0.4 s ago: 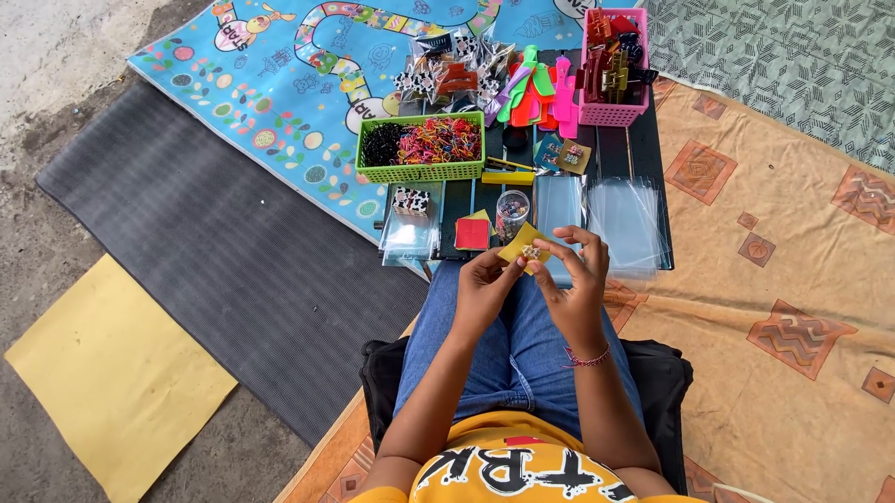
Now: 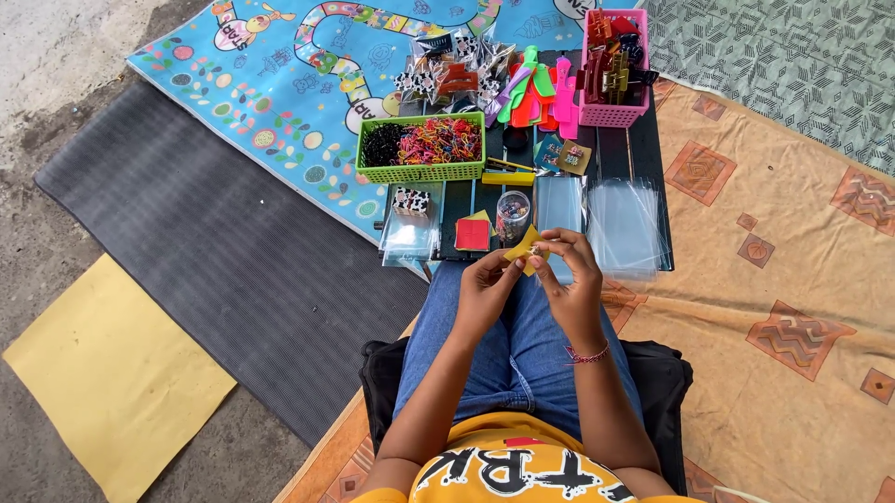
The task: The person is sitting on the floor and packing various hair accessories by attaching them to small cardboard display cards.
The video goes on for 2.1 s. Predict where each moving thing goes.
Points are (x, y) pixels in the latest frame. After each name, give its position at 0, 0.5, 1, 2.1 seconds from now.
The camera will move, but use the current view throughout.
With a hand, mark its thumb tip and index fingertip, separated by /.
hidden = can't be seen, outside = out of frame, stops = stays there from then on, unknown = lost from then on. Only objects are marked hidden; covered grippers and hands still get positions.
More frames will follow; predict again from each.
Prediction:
yellow display card with small hair clips: (526, 249) (544, 218) (567, 157) (564, 164)
left hand: (521, 261)/(525, 257) (508, 268)/(514, 262) (524, 319)/(529, 317) (530, 321)/(515, 326)
right hand: (529, 254)/(531, 246) (548, 217)/(553, 216) (570, 156)/(576, 158) (468, 253)/(465, 225)

